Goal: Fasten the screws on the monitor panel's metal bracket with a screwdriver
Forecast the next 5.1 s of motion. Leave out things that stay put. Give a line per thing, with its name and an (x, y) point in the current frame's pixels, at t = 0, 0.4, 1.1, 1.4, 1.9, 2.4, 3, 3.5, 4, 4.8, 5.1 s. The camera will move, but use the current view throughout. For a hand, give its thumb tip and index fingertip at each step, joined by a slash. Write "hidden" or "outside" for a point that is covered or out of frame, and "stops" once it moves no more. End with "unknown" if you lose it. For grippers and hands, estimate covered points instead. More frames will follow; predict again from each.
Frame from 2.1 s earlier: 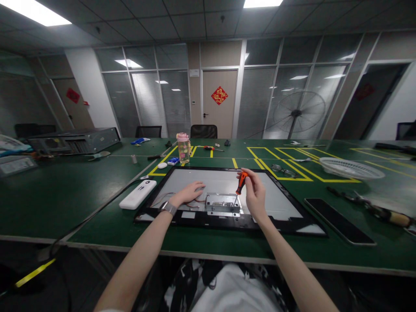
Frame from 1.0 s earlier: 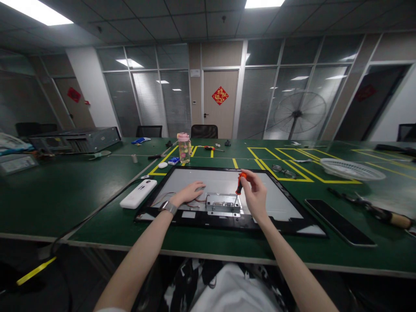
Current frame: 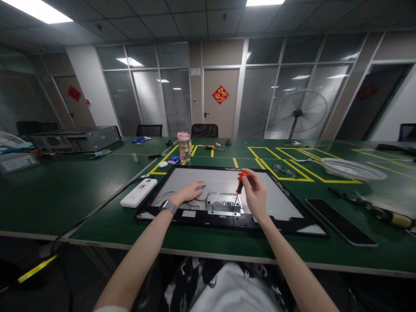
orange and black screwdriver: (239, 187) (239, 187) (239, 188) (239, 188) (239, 187) (240, 188) (240, 188) (240, 188) (231, 186) (237, 184) (237, 186)
right hand: (244, 177)/(242, 171) (243, 177)/(242, 171) (243, 177)/(242, 171) (244, 177)/(242, 171) (244, 177)/(241, 170) (239, 179)/(241, 173) (245, 178)/(241, 173) (247, 177)/(241, 170) (226, 176)/(223, 172) (241, 170)/(235, 165) (241, 173)/(242, 170)

